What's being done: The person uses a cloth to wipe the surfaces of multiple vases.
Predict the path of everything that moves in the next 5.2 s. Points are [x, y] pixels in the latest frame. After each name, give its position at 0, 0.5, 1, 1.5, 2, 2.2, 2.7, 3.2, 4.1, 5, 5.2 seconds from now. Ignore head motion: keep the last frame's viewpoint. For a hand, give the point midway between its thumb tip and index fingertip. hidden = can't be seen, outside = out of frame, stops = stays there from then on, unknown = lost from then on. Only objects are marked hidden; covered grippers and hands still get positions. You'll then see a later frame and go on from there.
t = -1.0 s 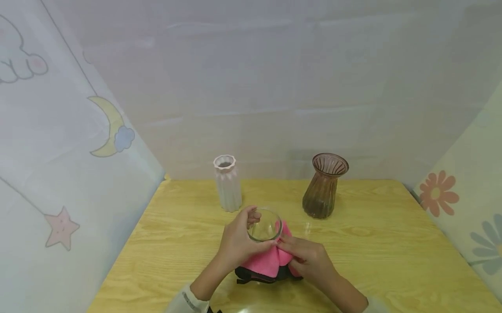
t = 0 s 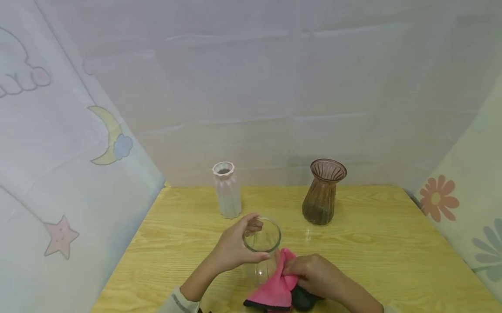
pink and black cloth: [279, 286] [281, 264] [277, 272] [281, 286] [283, 265] [281, 264] [276, 274] [283, 286] [278, 269] [281, 285] [281, 283]
right hand: [291, 278] [295, 251] [292, 262] [290, 278] [297, 255] [293, 253] [291, 263] [291, 279] [291, 255] [289, 276] [291, 272]

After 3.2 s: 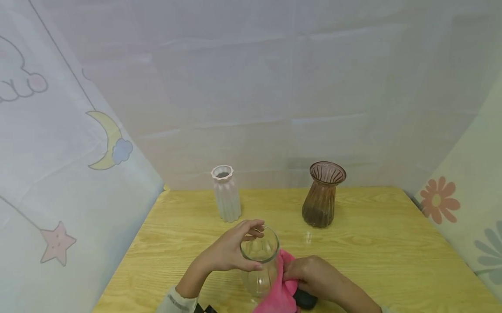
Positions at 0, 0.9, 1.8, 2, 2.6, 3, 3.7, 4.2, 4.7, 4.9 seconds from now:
pink and black cloth: [282, 291] [277, 274] [280, 290] [280, 288] [279, 273] [274, 277] [281, 288] [278, 274] [275, 279] [274, 283]
right hand: [291, 284] [290, 260] [288, 281] [290, 276] [290, 255] [288, 263] [290, 279] [295, 257] [290, 264] [289, 269]

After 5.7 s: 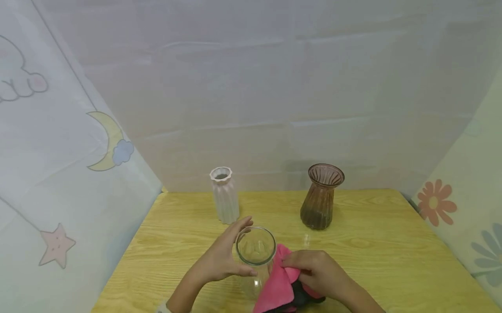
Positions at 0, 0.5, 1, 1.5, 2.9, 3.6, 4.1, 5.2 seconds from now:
pink and black cloth: [282, 286] [275, 280] [278, 288] [284, 294] [282, 291] [278, 275] [276, 282] [276, 277]
right hand: [293, 271] [288, 263] [286, 272] [290, 281] [286, 282] [289, 257] [285, 269] [287, 260]

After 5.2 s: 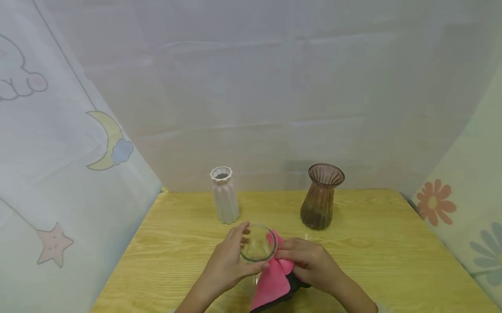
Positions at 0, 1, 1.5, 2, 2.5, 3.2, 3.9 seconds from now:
pink and black cloth: [276, 277] [280, 293] [280, 277] [278, 280] [281, 291] [278, 280] [281, 294]
right hand: [287, 260] [289, 285] [290, 260] [285, 264] [287, 283] [287, 263] [291, 285]

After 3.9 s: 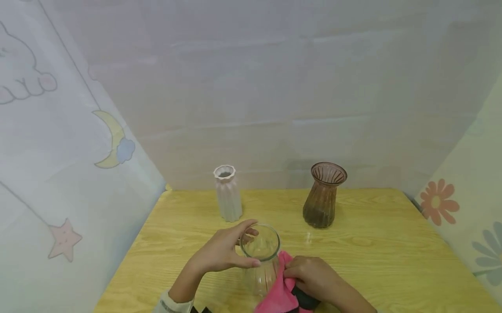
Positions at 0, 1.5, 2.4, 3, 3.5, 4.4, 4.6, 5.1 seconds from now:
pink and black cloth: [283, 291] [280, 289] [276, 278] [281, 289] [280, 272] [278, 284] [279, 282] [277, 271]
right hand: [293, 282] [291, 277] [290, 261] [291, 278] [293, 253] [289, 270] [290, 264] [287, 257]

